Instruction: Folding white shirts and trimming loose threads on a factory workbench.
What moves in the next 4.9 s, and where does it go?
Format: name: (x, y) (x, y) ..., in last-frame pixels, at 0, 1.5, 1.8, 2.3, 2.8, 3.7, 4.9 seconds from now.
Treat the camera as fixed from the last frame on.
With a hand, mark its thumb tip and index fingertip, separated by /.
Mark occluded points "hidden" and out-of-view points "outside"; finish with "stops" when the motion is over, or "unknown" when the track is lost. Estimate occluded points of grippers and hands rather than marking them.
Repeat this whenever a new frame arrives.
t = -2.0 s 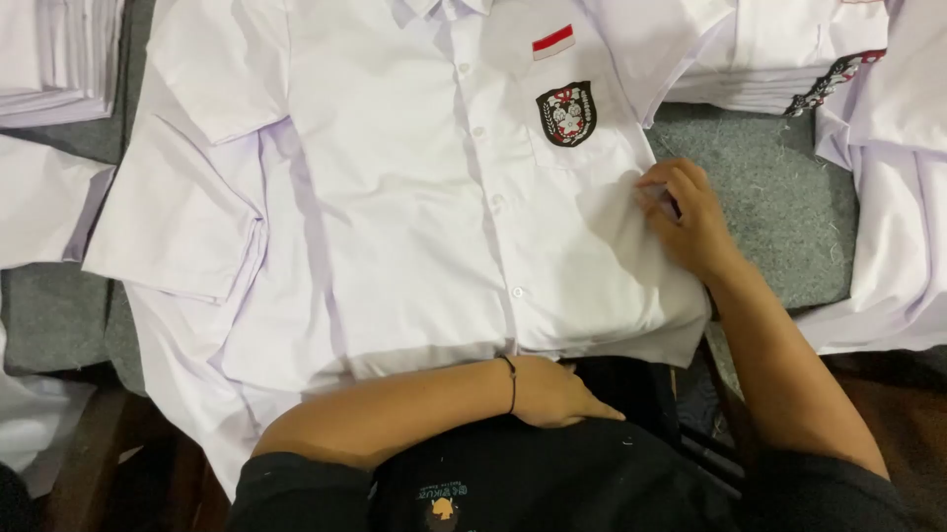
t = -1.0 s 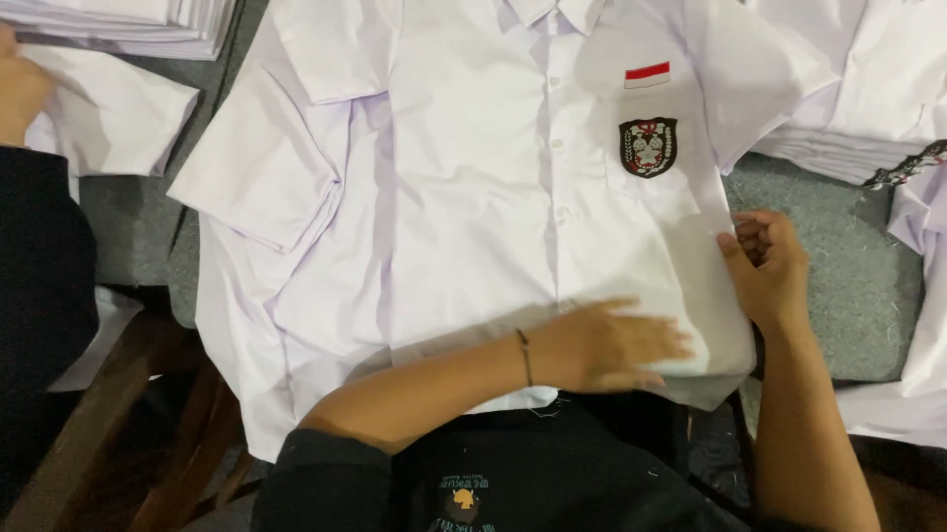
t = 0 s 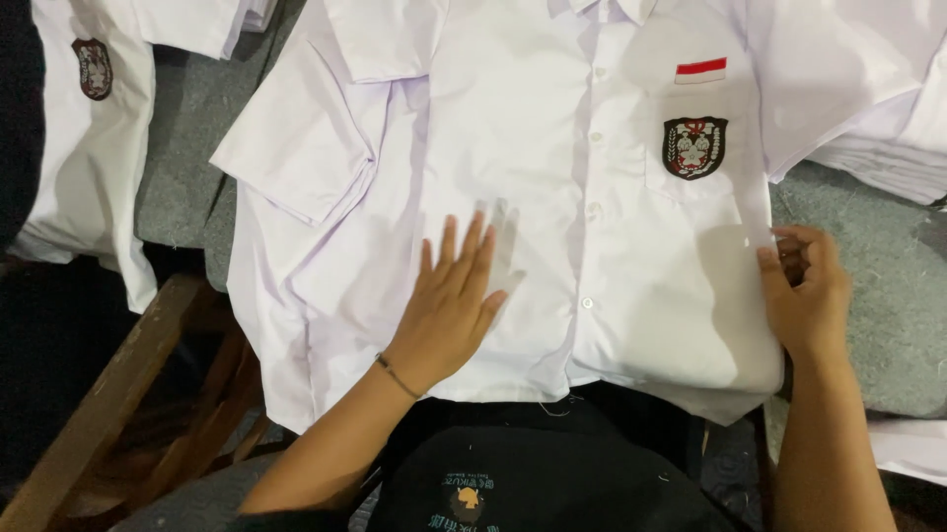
white short-sleeved uniform shirt: (589, 199) (592, 199) (593, 198) (589, 199) (590, 199) (586, 199) (529, 197)
left hand: (507, 294)/(494, 228) (521, 280)/(503, 213) (433, 240)/(362, 190) (455, 254)/(417, 194) (472, 266)/(444, 207) (418, 253)/(369, 204) (480, 340)/(448, 274)
right hand: (769, 251)/(779, 232) (766, 252)/(774, 231) (764, 251)/(776, 230) (763, 251)/(773, 229) (763, 250)/(773, 230) (597, 264)/(596, 228) (361, 244)/(376, 267)

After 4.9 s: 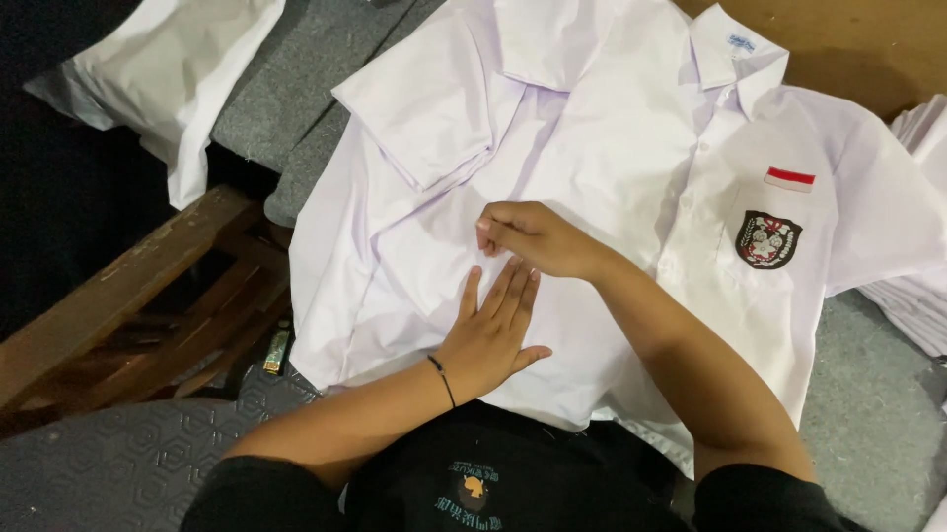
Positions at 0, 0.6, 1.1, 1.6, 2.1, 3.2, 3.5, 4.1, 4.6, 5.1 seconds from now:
white short-sleeved uniform shirt: (658, 236) (664, 237) (679, 233) (678, 246) (684, 245) (679, 248) (677, 248) (684, 250) (678, 255) (668, 254)
left hand: (548, 350)/(535, 278) (549, 351)/(536, 277) (527, 349)/(539, 278) (490, 295)/(494, 266) (487, 334)/(473, 302) (465, 373)/(487, 343) (459, 373)/(485, 336) (472, 381)/(493, 337) (459, 380)/(470, 359) (495, 367)/(485, 354)
right hand: (484, 223)/(484, 249) (495, 187)/(477, 219) (546, 198)/(513, 218) (526, 361)/(515, 301) (541, 403)/(517, 378) (564, 460)/(522, 439) (541, 460)/(508, 422) (574, 450)/(541, 425) (729, 352)/(726, 328) (799, 351)/(797, 347)

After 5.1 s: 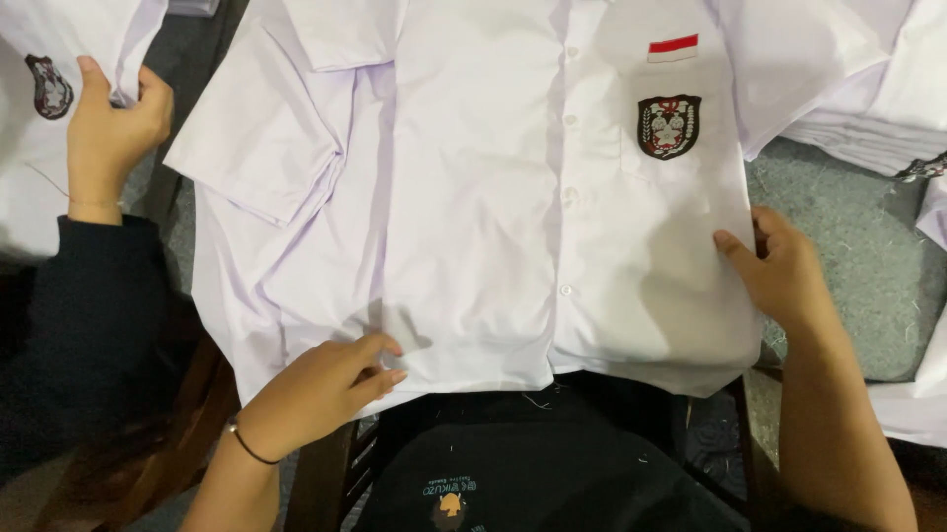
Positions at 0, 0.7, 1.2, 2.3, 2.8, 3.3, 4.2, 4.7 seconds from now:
white short-sleeved uniform shirt: (567, 185) (491, 200) (504, 172) (543, 94) (748, 122) (768, 227) (597, 249) (599, 260)
left hand: (401, 378)/(400, 364) (610, 267)/(651, 232) (606, 149)/(619, 137) outside outside (593, 390)/(635, 354) (427, 174)/(432, 138) (450, 222)/(463, 231)
right hand: (724, 235)/(727, 229) (536, 351)/(529, 327) (553, 358)/(547, 301) (708, 85)/(706, 20) outside unknown

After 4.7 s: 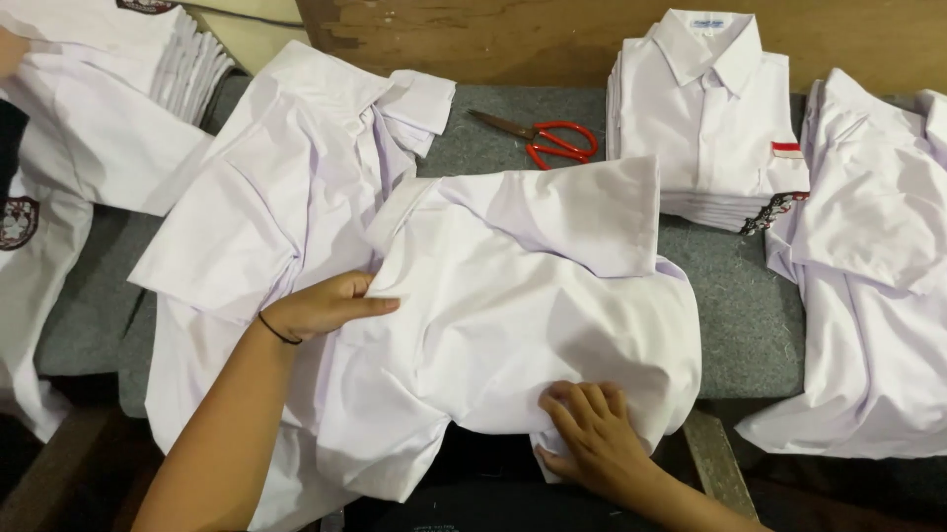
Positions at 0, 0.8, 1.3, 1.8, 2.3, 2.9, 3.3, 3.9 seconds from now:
white short-sleeved uniform shirt: (525, 318) (479, 358) (518, 364) (551, 350) (560, 342) (519, 321) (513, 314) (520, 302)
left hand: (396, 298)/(409, 306) (289, 296)/(294, 250) (482, 265)/(458, 203) (483, 256)/(461, 267) (443, 250)/(452, 231) (311, 203)/(312, 162) (337, 191)/(339, 140) (344, 180)/(346, 163)
right hand: (542, 447)/(545, 404) (636, 306)/(633, 283) (659, 286)/(653, 286) (723, 244)/(718, 244) (745, 292)/(772, 282) (824, 289)/(852, 296) (756, 221)/(773, 216) (765, 238)/(769, 256)

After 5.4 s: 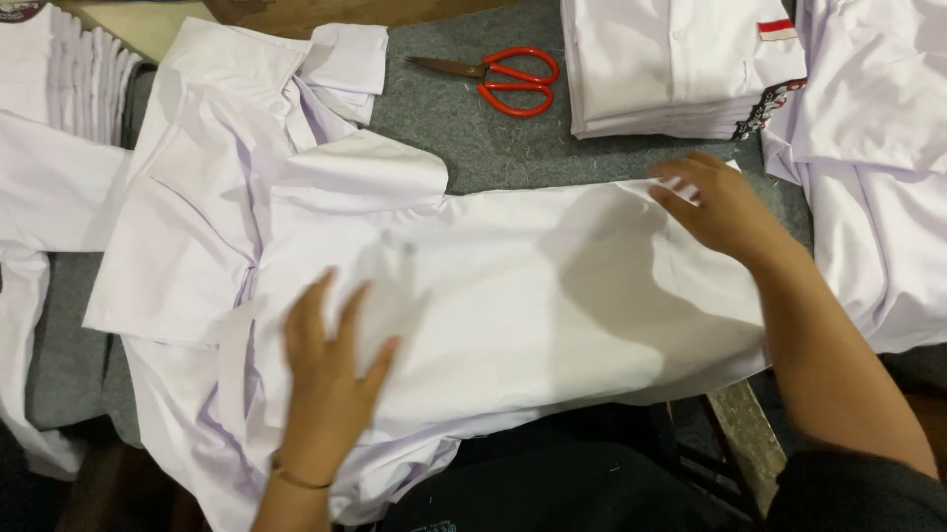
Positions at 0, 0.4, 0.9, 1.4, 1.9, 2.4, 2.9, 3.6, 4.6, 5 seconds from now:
white short-sleeved uniform shirt: (496, 303) (492, 298) (493, 297) (492, 296) (480, 303) (485, 296) (491, 299) (480, 291) (477, 296) (477, 300)
left hand: (398, 347)/(370, 292) (505, 366)/(497, 312) (503, 362)/(497, 310) (498, 364)/(494, 310) (494, 367)/(492, 313) (494, 366)/(493, 312) (443, 305)/(427, 259) (355, 160)/(333, 99) (317, 178)/(306, 151) (313, 176)/(305, 152)
right hand: (660, 194)/(655, 183) (631, 169)/(628, 172) (666, 160)/(672, 144) (555, 144)/(545, 153) (372, 190)/(366, 197) (357, 194)/(343, 199) (418, 129)/(433, 129) (433, 126)/(429, 87) (364, 212)/(353, 204) (392, 151)/(391, 154)

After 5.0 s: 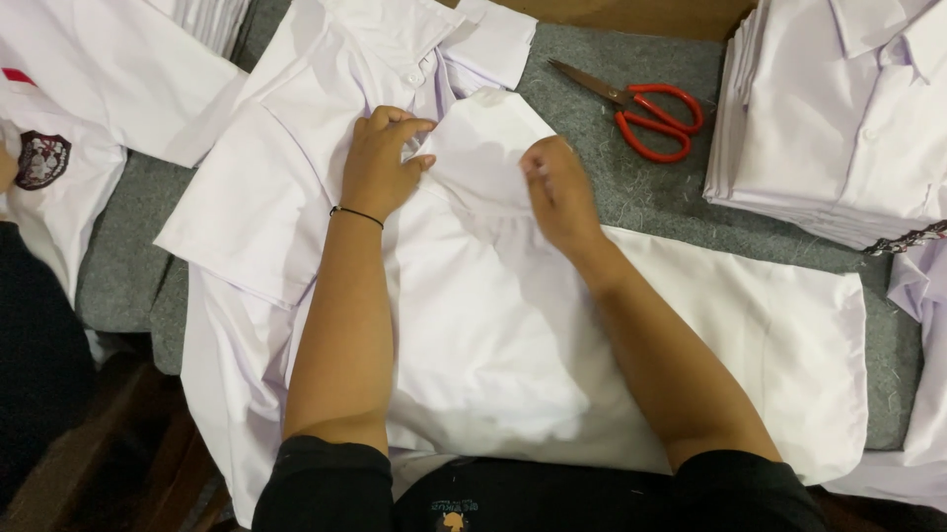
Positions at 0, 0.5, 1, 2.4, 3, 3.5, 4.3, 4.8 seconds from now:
white short-sleeved uniform shirt: (562, 340) (565, 335) (565, 336) (575, 336) (574, 337) (573, 343) (582, 344) (590, 342)
left hand: (430, 159)/(431, 131) (426, 154)/(431, 129) (420, 154)/(431, 129) (456, 146)/(491, 102) (464, 161)/(455, 117) (463, 166)/(447, 116) (469, 207)/(470, 161) (477, 299)/(467, 242)
right hand: (529, 163)/(526, 165) (612, 116)/(590, 141) (593, 123)/(592, 121) (508, 184)/(503, 156) (491, 153)/(491, 107) (497, 127)/(511, 91) (667, 294)/(676, 242) (766, 334)/(786, 284)

